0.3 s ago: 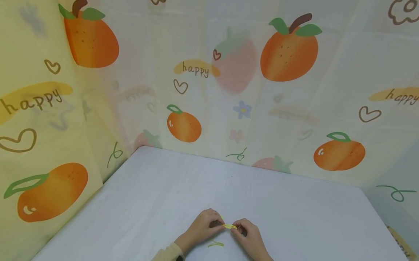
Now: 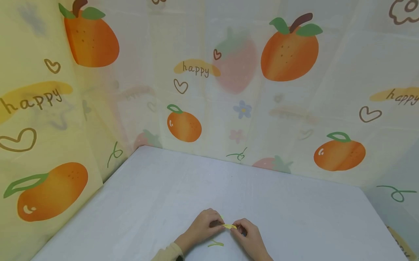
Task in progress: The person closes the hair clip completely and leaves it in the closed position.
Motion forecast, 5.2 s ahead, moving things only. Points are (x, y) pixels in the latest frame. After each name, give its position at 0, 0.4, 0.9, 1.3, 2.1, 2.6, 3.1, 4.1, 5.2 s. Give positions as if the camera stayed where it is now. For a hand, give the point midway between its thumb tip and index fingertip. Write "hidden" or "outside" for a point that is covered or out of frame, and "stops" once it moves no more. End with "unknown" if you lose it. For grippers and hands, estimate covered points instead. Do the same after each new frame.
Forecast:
left hand: (221, 225) (221, 225) (220, 223) (218, 217) (222, 226) (219, 219) (219, 218) (217, 218) (243, 221)
right hand: (227, 226) (227, 226) (228, 226) (224, 232) (230, 226) (231, 222) (231, 222) (248, 225) (250, 222)

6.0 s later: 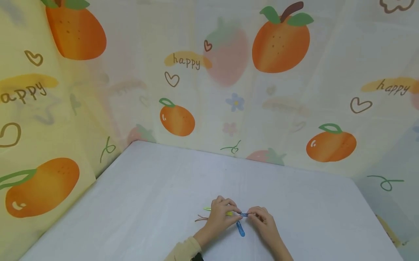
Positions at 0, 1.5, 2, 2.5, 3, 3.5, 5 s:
left hand: (238, 214) (236, 213) (230, 206) (228, 205) (228, 206) (228, 207) (237, 218)
right hand: (244, 213) (241, 214) (241, 217) (241, 216) (241, 214) (237, 227) (240, 226)

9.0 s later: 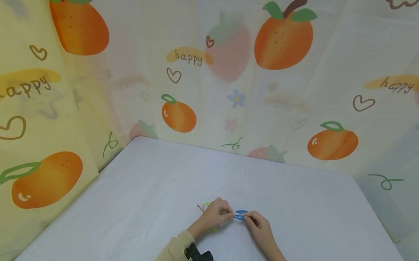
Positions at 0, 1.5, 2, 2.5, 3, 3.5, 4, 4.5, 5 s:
left hand: (231, 214) (229, 217) (229, 216) (229, 216) (207, 208) (193, 205) stops

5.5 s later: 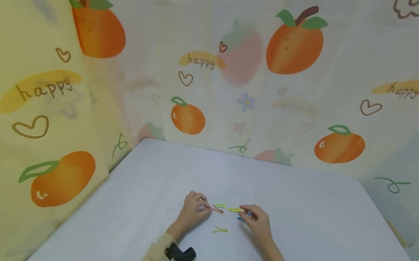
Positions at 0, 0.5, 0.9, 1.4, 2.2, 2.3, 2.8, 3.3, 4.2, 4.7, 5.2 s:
orange snap hair clip: (217, 210) (221, 208) (223, 212) (226, 214) stops
left hand: (207, 208) (211, 208) (214, 211) (216, 213) stops
right hand: (235, 209) (226, 211) stops

